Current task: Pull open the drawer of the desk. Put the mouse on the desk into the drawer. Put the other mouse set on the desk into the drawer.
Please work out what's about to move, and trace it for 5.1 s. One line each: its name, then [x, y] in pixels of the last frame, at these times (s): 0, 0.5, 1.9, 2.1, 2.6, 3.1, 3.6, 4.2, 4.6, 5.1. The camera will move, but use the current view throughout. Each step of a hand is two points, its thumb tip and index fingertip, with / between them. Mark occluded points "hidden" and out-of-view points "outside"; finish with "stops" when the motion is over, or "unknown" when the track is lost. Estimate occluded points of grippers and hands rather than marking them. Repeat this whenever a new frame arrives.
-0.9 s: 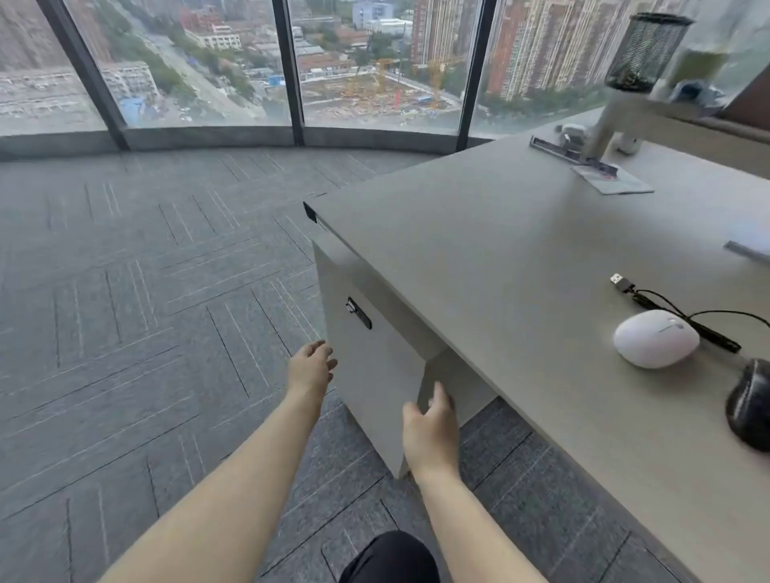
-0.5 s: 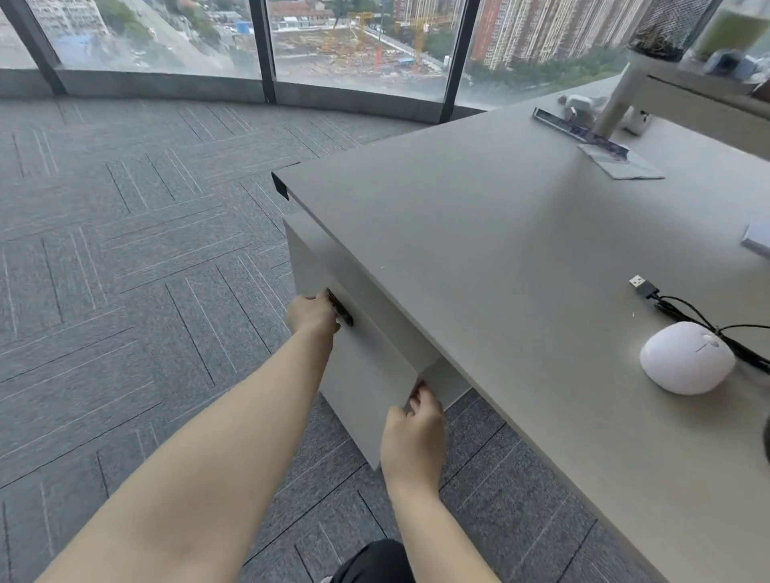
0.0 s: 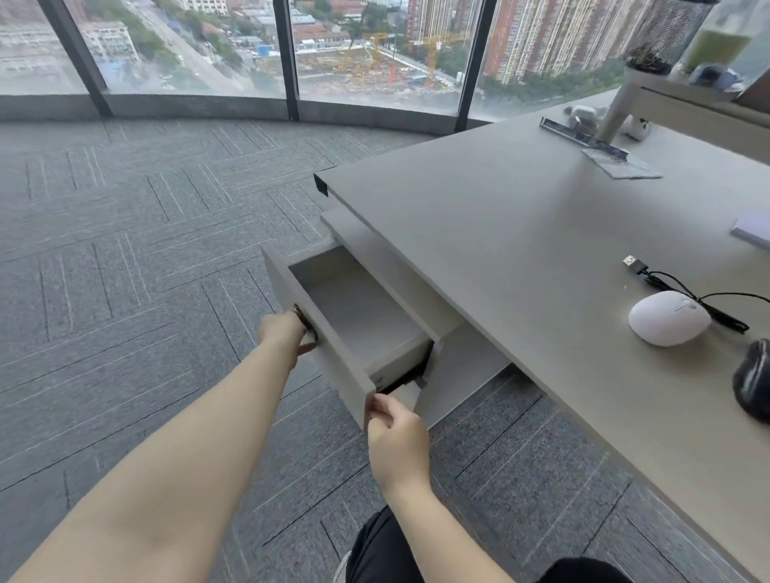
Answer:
light wooden desk drawer: [349, 321] [292, 364] [301, 356] stops
white wireless mouse: [669, 319] [669, 319] [683, 315] [655, 275] [315, 216] [255, 332] [264, 343] [273, 356] stops
black wired mouse: [754, 380] hidden hidden outside [612, 172] [331, 304] [347, 332] [365, 348] stops
white wireless mouse: hidden hidden outside outside outside outside outside outside outside [755, 350]
left hand: [295, 321]/[300, 318] [165, 380]/[174, 374] [692, 331]/[683, 297] [669, 292]/[648, 256] [343, 226]/[310, 194] [268, 340]/[245, 328] [271, 319]/[261, 315] outside/[750, 368] outside [762, 369]/[731, 313]
right hand: [375, 419]/[363, 396] [246, 526]/[219, 499] [728, 355]/[745, 338] [769, 337]/[762, 308] [605, 156]/[598, 81] [329, 313]/[335, 287] [340, 328]/[346, 311] outside outside outside

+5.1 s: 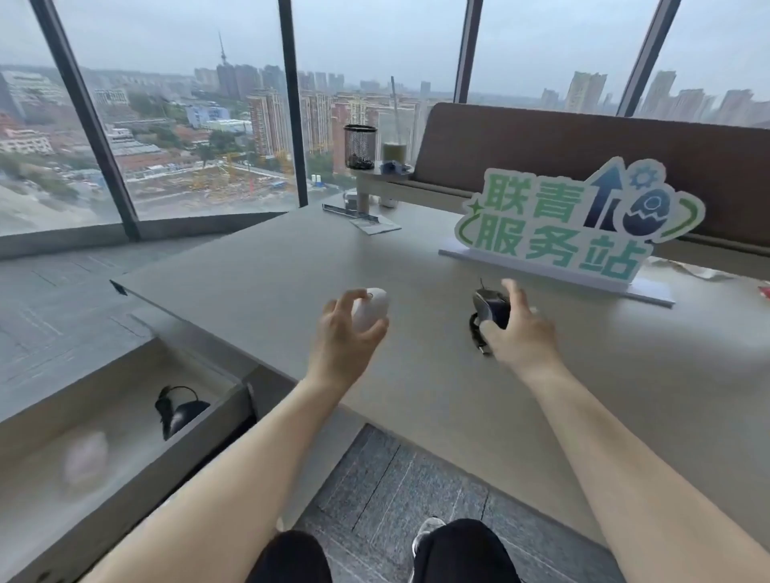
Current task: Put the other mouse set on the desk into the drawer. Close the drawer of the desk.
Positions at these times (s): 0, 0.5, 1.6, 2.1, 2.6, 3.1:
light wooden desk drawer: [111, 447] [111, 447] [111, 447] [111, 447] [121, 438] [179, 394]
white wireless mouse: [369, 310] outside outside outside stops
black wired mouse: [492, 310] [167, 264] [53, 459] outside stops
left hand: [384, 320]/[368, 295] [26, 386]/[2, 366] [23, 452]/[17, 439] outside outside/[12, 529] [136, 422]/[160, 414]
right hand: [488, 319]/[504, 284] [175, 279]/[172, 236] [93, 443]/[98, 436] outside outside/[45, 579] [180, 444]/[202, 452]

